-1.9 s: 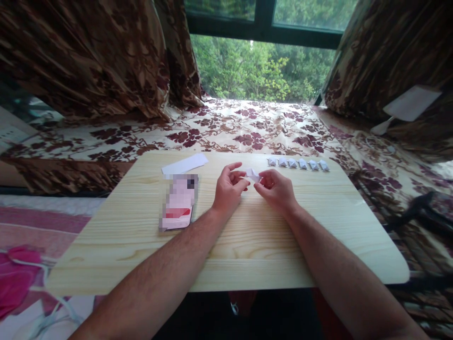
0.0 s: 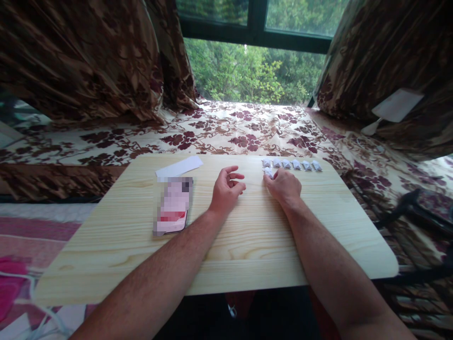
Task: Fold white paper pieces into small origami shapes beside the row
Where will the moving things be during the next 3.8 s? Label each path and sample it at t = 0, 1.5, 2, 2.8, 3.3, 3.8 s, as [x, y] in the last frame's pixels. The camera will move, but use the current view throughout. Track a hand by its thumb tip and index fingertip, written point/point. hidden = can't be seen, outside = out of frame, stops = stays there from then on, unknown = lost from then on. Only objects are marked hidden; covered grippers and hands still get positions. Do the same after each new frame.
left hand: [245, 184]/[238, 169] [238, 188]/[243, 179] [240, 190]/[242, 188] [183, 170]/[175, 162] [180, 173]/[174, 165] [180, 173]/[175, 162]
right hand: [267, 175]/[275, 178] [255, 186]/[256, 178] [253, 188]/[252, 187] stops

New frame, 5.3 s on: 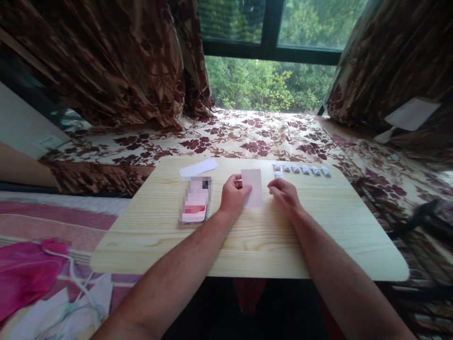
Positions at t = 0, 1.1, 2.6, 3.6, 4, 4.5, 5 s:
white paper sheet: [252, 187] [257, 186] [259, 195] [259, 196] [261, 198] [260, 198] [256, 195]
left hand: [252, 186]/[247, 179] [252, 180]/[251, 180] [254, 183]/[252, 186] [253, 176]/[260, 182] [262, 186]/[262, 187] [264, 190]/[263, 185] [260, 185]/[260, 180]
right hand: [272, 189]/[268, 188] [264, 189]/[267, 193] [269, 183]/[268, 183] [268, 184]/[270, 188] [269, 184]/[271, 188] [268, 183]/[270, 183] [261, 192]/[263, 192]

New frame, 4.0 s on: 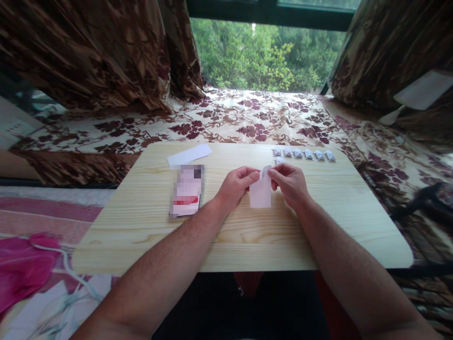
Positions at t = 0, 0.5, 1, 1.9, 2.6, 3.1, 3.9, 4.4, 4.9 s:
left hand: [261, 173]/[261, 175] [263, 178]/[262, 172] [259, 173]/[259, 167] [260, 175]/[258, 169] [259, 173]/[256, 172] [260, 175]/[254, 167] stops
right hand: [269, 170]/[271, 175] [268, 170]/[270, 170] [260, 181]/[262, 180] [260, 179]/[264, 181] [259, 178]/[264, 181] [259, 177]/[263, 173] [258, 181]/[260, 175] [255, 186]/[258, 173] [258, 181]/[260, 177]

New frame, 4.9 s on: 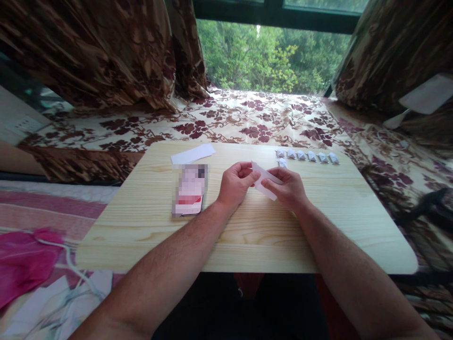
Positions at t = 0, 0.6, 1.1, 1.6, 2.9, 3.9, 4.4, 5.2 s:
left hand: [262, 174]/[256, 166] [263, 175]/[256, 169] [261, 174]/[255, 168] [260, 174]/[254, 168] [264, 177]/[256, 170] [264, 176]/[257, 171] [260, 173]/[255, 174] [254, 169]/[251, 172]
right hand: [262, 182]/[263, 177] [263, 181]/[265, 184] [263, 180]/[264, 183] [262, 180]/[263, 182] [263, 178]/[267, 183] [263, 179]/[267, 184] stops

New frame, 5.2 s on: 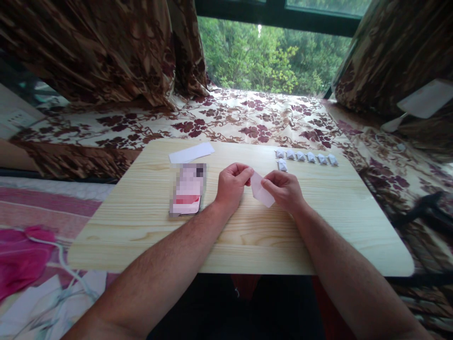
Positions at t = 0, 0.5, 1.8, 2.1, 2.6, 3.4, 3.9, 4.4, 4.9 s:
left hand: [254, 169]/[251, 172] [257, 172]/[253, 174] [262, 176]/[256, 183] [260, 175]/[256, 182] [257, 172]/[252, 175] [256, 172]/[250, 173] [255, 170]/[249, 172] [257, 172]/[254, 175] [259, 172]/[256, 178]

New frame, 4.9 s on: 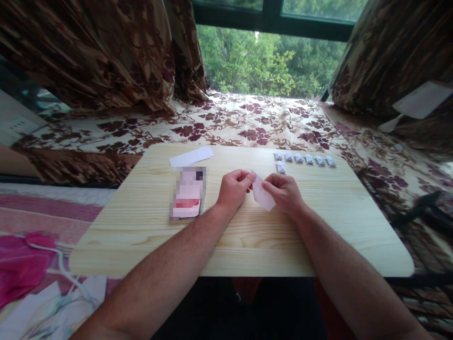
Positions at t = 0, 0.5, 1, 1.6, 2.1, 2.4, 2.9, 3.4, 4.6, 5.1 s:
white paper sheet: [263, 193] [264, 191] [264, 190] [265, 189] [268, 187] [269, 186] [270, 185] [269, 185] [265, 201] [263, 201]
left hand: [258, 174]/[255, 181] [259, 176]/[256, 184] [259, 178]/[256, 187] [260, 180]/[256, 189] [261, 180]/[257, 190] [261, 183]/[259, 190] [262, 184]/[260, 191] [260, 183]/[258, 191] [265, 185]/[260, 193] [264, 186]/[258, 193]
right hand: [263, 183]/[267, 191] [264, 182]/[267, 189] [264, 182]/[266, 188] [265, 180]/[267, 187] [269, 177]/[271, 184] [270, 176]/[272, 183] [271, 176]/[273, 182] [270, 175]/[273, 182] [265, 181]/[269, 184] [268, 177]/[268, 185]

